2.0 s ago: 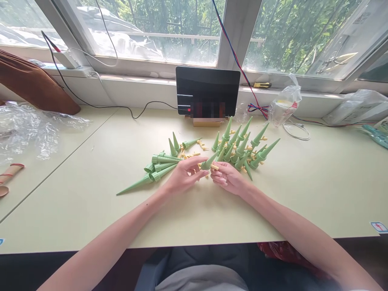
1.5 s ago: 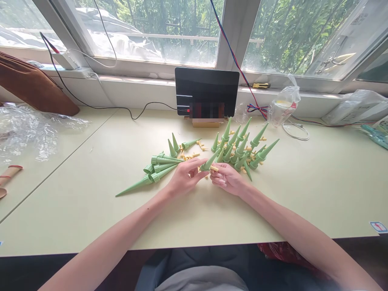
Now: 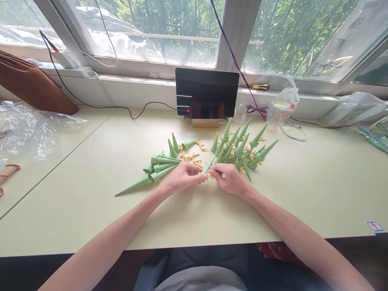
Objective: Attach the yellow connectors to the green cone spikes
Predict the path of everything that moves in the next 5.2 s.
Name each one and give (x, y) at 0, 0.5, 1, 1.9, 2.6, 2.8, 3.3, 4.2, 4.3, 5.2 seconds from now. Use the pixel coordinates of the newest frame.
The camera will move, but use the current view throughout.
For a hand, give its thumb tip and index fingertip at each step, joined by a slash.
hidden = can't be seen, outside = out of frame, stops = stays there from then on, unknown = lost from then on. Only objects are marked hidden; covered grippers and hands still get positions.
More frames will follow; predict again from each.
left hand: (207, 177)/(198, 184) (208, 176)/(203, 182) (209, 176)/(210, 176) (209, 175)/(212, 166) (209, 175)/(200, 183) (208, 177)/(203, 184) unknown
right hand: (211, 171)/(213, 180) (210, 171)/(216, 180) (211, 165)/(215, 176) (211, 167)/(219, 174) (209, 166)/(214, 177) (210, 170)/(215, 180) (210, 168)/(216, 179) (211, 165)/(219, 174) (210, 165)/(219, 175) (208, 168)/(215, 178)

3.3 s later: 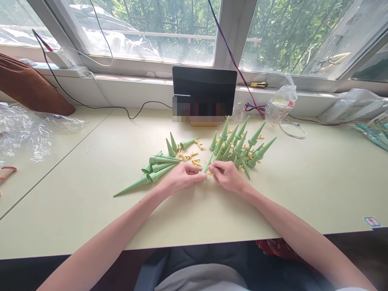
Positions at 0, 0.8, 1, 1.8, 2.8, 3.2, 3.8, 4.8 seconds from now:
green cone spike: (206, 166) (207, 162) (207, 162) (206, 169) (208, 166) (205, 163) (197, 161) (195, 164)
small yellow connector: (210, 171) (212, 168) (212, 168) (209, 174) (209, 170) (208, 168) (207, 164) (207, 165)
right hand: (209, 167)/(215, 178) (209, 164)/(217, 173) (208, 164)/(217, 174) (206, 167)/(214, 177) (211, 160)/(211, 173) (212, 158)/(211, 170) (214, 158)/(216, 168) (211, 162)/(218, 174)

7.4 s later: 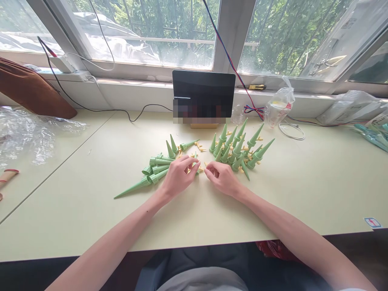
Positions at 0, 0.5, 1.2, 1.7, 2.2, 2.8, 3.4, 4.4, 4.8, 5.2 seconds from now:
right hand: (206, 171)/(208, 173) (210, 166)/(209, 168) (209, 166)/(207, 165) (209, 166)/(207, 165) (210, 165)/(208, 167) (210, 166)/(208, 167) (209, 166)/(208, 167) (209, 165)/(209, 166) (211, 163)/(210, 165) (212, 162)/(211, 165)

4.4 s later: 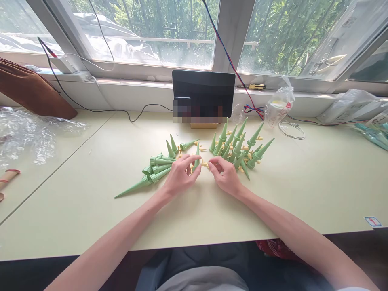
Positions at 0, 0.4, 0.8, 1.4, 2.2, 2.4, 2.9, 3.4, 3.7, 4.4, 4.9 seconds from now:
left hand: (200, 166)/(203, 160) (200, 166)/(203, 160) (200, 165)/(202, 159) (200, 165)/(202, 160) (204, 166)/(205, 160) (205, 167)/(205, 159) (204, 170)/(206, 159) (203, 172)/(209, 160) (203, 173)/(209, 162) (205, 174)/(210, 163) (204, 174)/(211, 163)
right hand: (209, 165)/(209, 166) (211, 163)/(210, 165) (212, 162)/(211, 165) (212, 162)/(211, 165) (209, 165)/(207, 165) (209, 166)/(207, 164) (208, 166)/(207, 165) (208, 166)/(207, 167) (208, 165)/(207, 168) (209, 164)/(211, 173) (208, 165)/(216, 177)

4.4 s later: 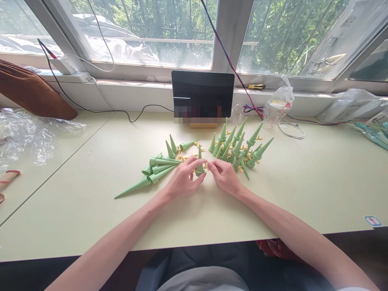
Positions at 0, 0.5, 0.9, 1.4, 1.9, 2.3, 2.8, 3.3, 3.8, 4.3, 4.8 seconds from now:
right hand: (208, 164)/(211, 173) (208, 165)/(216, 177) (206, 167)/(216, 178) (207, 166)/(217, 180) (207, 166)/(213, 177) (207, 167)/(206, 172) (208, 166)/(215, 178) (207, 167)/(206, 172) (208, 165)/(215, 178) (207, 166)/(210, 176) (208, 165)/(215, 179)

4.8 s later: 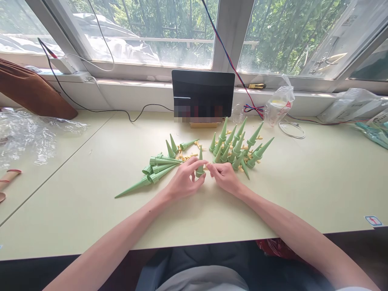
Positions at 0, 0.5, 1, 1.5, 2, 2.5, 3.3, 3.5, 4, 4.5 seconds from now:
right hand: (208, 165)/(215, 179) (207, 167)/(207, 163) (208, 166)/(209, 168) (209, 165)/(212, 173) (207, 166)/(207, 166) (208, 166)/(209, 171) (207, 166)/(206, 166) (207, 166)/(207, 168) (208, 166)/(209, 172) (207, 166)/(206, 166)

